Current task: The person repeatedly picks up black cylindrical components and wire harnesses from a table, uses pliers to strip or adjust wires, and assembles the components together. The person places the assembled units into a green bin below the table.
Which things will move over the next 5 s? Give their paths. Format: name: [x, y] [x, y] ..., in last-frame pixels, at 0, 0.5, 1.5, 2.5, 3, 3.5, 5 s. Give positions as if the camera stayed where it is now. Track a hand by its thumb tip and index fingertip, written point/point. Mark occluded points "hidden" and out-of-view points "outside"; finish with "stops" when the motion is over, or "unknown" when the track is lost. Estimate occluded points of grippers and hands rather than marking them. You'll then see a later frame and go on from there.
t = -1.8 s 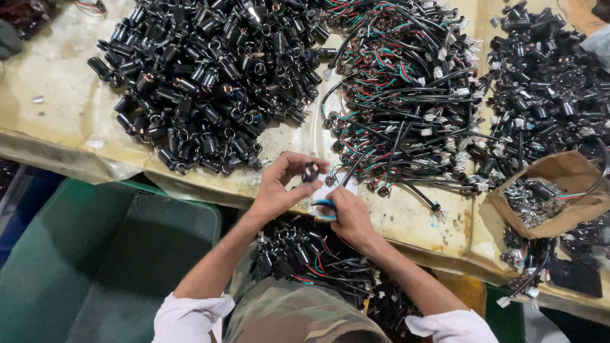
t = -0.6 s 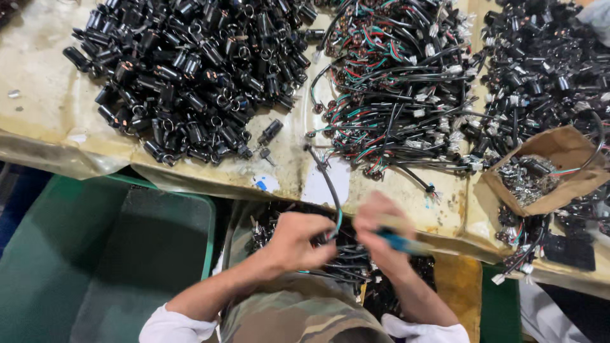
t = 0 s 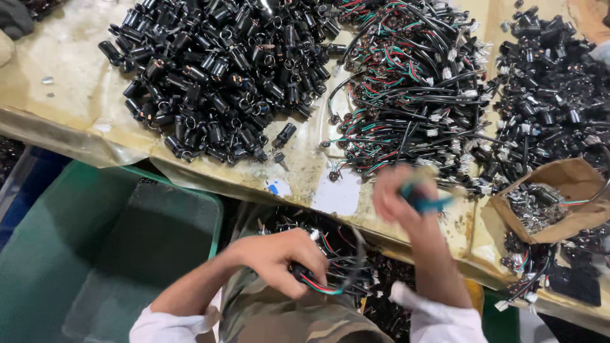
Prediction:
blue and yellow handled pliers: [424, 197] [326, 195] [414, 242] [378, 230] [377, 224] [365, 234] [329, 200]
black cylindrical component: [284, 135] [287, 128] [335, 216] [329, 217] [331, 219] [332, 238] hidden
black wire harness: hidden [366, 171] [380, 193] [348, 197] [337, 194] [348, 184] hidden
left hand: [309, 301]/[324, 293] [294, 139]/[286, 123] [345, 234]/[347, 218] [343, 223]/[343, 217] [346, 225]/[347, 216] [338, 257]/[334, 243] [288, 108]/[306, 100]
right hand: [385, 202]/[388, 206] [329, 204]/[335, 194] [363, 235]/[379, 223] [346, 235]/[354, 223] [386, 230]/[366, 220] [342, 246]/[346, 233] [335, 213]/[339, 196]

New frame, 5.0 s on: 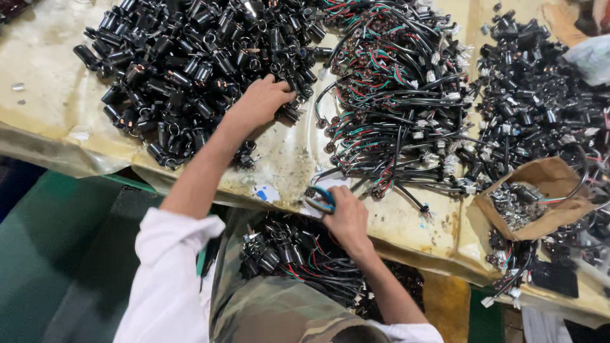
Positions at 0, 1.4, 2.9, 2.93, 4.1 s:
blue and yellow handled pliers: [321, 199] [352, 240] [421, 244] [421, 234] [321, 185]
black cylindrical component: [286, 92] [317, 249] [345, 241] [345, 236] hidden
black wire harness: [331, 172] [330, 192] [361, 197] [359, 193] hidden
left hand: [276, 108]/[294, 99] [328, 269]/[314, 256] [354, 256]/[344, 242] [347, 258]/[341, 245] [328, 172]/[313, 154]
right hand: [328, 211]/[331, 194] [329, 242]/[330, 238] [425, 249]/[393, 248] [432, 246]/[401, 244] [322, 198]/[325, 177]

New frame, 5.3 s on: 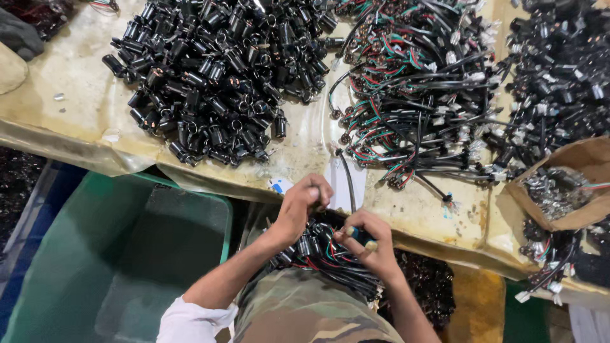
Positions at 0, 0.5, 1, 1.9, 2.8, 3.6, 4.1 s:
blue and yellow handled pliers: [358, 237] [357, 244] [416, 257] [380, 156] [370, 227] [351, 220] [394, 265]
black cylindrical component: [315, 197] [327, 244] [345, 270] hidden hidden hidden hidden
black wire harness: [350, 184] [334, 191] [344, 213] hidden hidden hidden hidden
black cylindrical component: [279, 126] [279, 126] [279, 126] [270, 128] [310, 203] [319, 226] [333, 265]
black wire harness: hidden hidden hidden hidden [376, 173] [345, 175] [346, 203]
left hand: [316, 190]/[324, 194] [337, 265]/[340, 252] [348, 290]/[338, 275] [293, 143]/[272, 122] [311, 192]/[327, 202] [334, 238]/[332, 225] [356, 281]/[350, 274]
right hand: [339, 235]/[349, 233] [345, 253]/[348, 237] [444, 282]/[399, 271] [356, 156]/[355, 159] [340, 219]/[354, 213] [325, 219]/[338, 212] [388, 275]/[370, 272]

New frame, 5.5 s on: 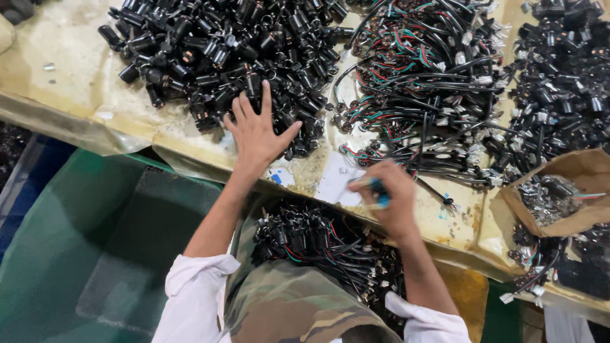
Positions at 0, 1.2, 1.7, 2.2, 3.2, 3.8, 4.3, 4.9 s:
blue and yellow handled pliers: [376, 192] [339, 190] [366, 195] [398, 213] [419, 270] [442, 203] [453, 150] [349, 189]
black cylindrical component: hidden [316, 135] [330, 176] [338, 210] [344, 268] [316, 269] hidden hidden
black wire harness: hidden [391, 150] [396, 157] [395, 165] [356, 209] [362, 247] hidden hidden
left hand: [301, 125]/[265, 80] [313, 148]/[314, 129] [349, 188]/[340, 169] [357, 231]/[353, 214] [362, 289]/[350, 271] [331, 286]/[336, 275] [338, 179]/[346, 171] [171, 108]/[144, 90]
right hand: [359, 187]/[359, 183] [344, 198]/[346, 182] [347, 198]/[355, 191] [367, 209]/[381, 203] [436, 281]/[394, 276] [407, 200]/[399, 205] [421, 143]/[422, 144] [343, 192]/[352, 176]

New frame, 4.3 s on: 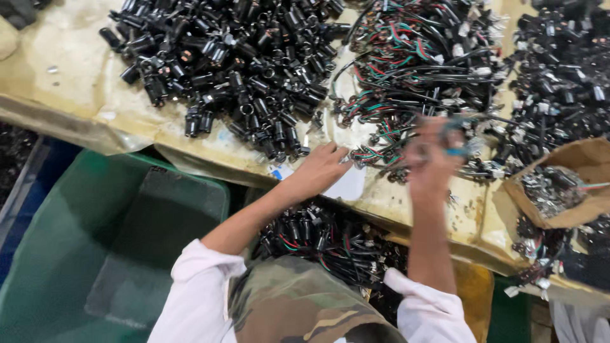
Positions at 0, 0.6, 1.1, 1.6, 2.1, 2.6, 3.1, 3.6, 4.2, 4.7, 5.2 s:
blue and yellow handled pliers: [452, 141] [348, 183] [339, 176] [384, 206] [369, 219] [443, 256] [446, 231] [431, 166] [463, 146] [339, 180] [444, 224]
black cylindrical component: hidden hidden [220, 106] [316, 183] [334, 220] [349, 257] [355, 271] [311, 254] hidden hidden hidden
black wire harness: hidden [387, 140] [384, 139] [380, 166] [371, 174] [367, 197] [362, 205] [356, 233] hidden hidden hidden
black cylindrical component: hidden hidden hidden hidden hidden hidden hidden hidden [294, 88] [322, 138] [337, 198]
left hand: [337, 173]/[345, 165] [170, 103]/[142, 86] [242, 108]/[221, 95] [339, 196]/[331, 183] [346, 243]/[346, 232] [353, 260]/[353, 247] [365, 282]/[353, 267] [329, 266]/[337, 259] [302, 110]/[303, 101] [332, 147]/[331, 129] [350, 213]/[351, 194]
right hand: [420, 135]/[421, 136] [343, 186]/[351, 170] [344, 191]/[343, 169] [355, 201]/[364, 194] [360, 228]/[360, 217] [460, 283]/[416, 258] [446, 242]/[415, 259] [404, 159]/[401, 171] [387, 144]/[388, 145] [345, 191]/[348, 174] [387, 211]/[400, 200]

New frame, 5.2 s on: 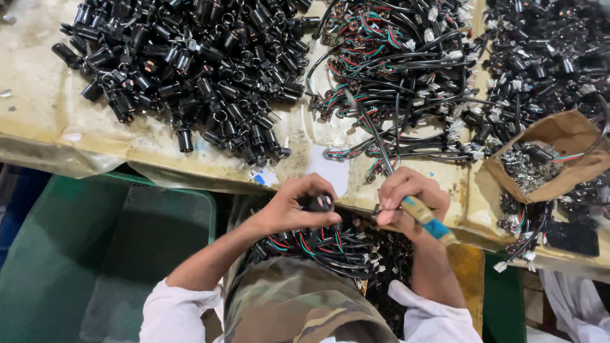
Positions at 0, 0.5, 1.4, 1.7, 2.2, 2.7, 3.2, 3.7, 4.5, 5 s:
blue and yellow handled pliers: [425, 219] [355, 210] [343, 149] [328, 172] [323, 182] [358, 230] [428, 249] [431, 169] [323, 178] [408, 196]
black cylindrical component: [319, 202] [323, 213] [308, 236] hidden hidden hidden hidden hidden hidden hidden
black wire harness: [376, 138] [351, 169] [335, 251] hidden hidden hidden hidden hidden hidden hidden
black cylindrical component: hidden hidden [295, 86] [293, 86] [304, 151] [329, 229] [347, 261] [285, 264] hidden hidden
black wire harness: hidden hidden hidden [374, 142] [369, 144] [352, 177] [353, 199] [333, 288] hidden hidden
black cylindrical component: hidden hidden hidden hidden hidden hidden hidden hidden [309, 92] [324, 182]
black wire harness: hidden hidden hidden hidden hidden hidden hidden hidden [361, 130] [385, 141]
left hand: [334, 215]/[333, 197] [337, 232]/[333, 218] [297, 262]/[324, 246] [288, 109]/[292, 99] [319, 159]/[305, 138] [339, 246]/[336, 231] [353, 269]/[346, 255] [303, 282]/[315, 272] [313, 105]/[308, 87] [330, 196]/[333, 185]
right hand: [369, 211]/[381, 199] [334, 214]/[344, 208] [345, 155]/[347, 143] [324, 179]/[330, 172] [322, 186]/[331, 175] [346, 239]/[350, 224] [451, 273]/[407, 264] [390, 169]/[390, 165] [327, 188]/[329, 169] [362, 190]/[378, 181]

